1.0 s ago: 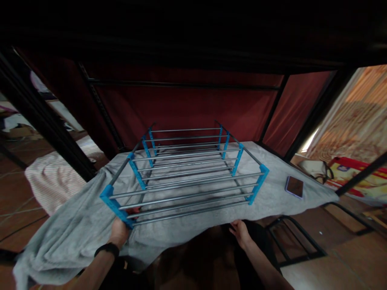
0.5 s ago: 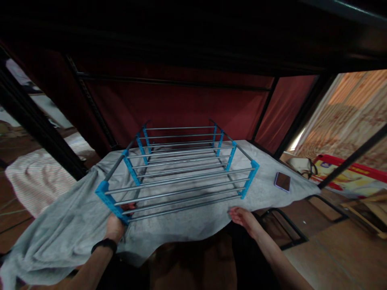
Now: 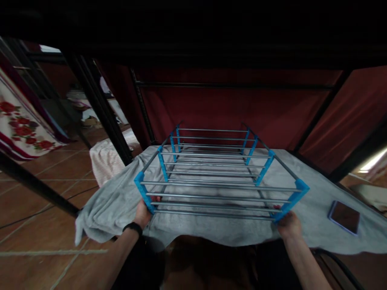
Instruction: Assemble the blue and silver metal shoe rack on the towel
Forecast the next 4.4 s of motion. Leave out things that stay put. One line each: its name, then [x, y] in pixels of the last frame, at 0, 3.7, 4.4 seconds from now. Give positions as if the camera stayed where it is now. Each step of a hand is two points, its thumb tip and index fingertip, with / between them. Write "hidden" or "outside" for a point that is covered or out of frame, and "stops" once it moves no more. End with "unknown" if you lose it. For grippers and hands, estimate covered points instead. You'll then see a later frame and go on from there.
left hand: [154, 198]/[155, 196] [149, 170]/[148, 167] [150, 170]/[148, 166]

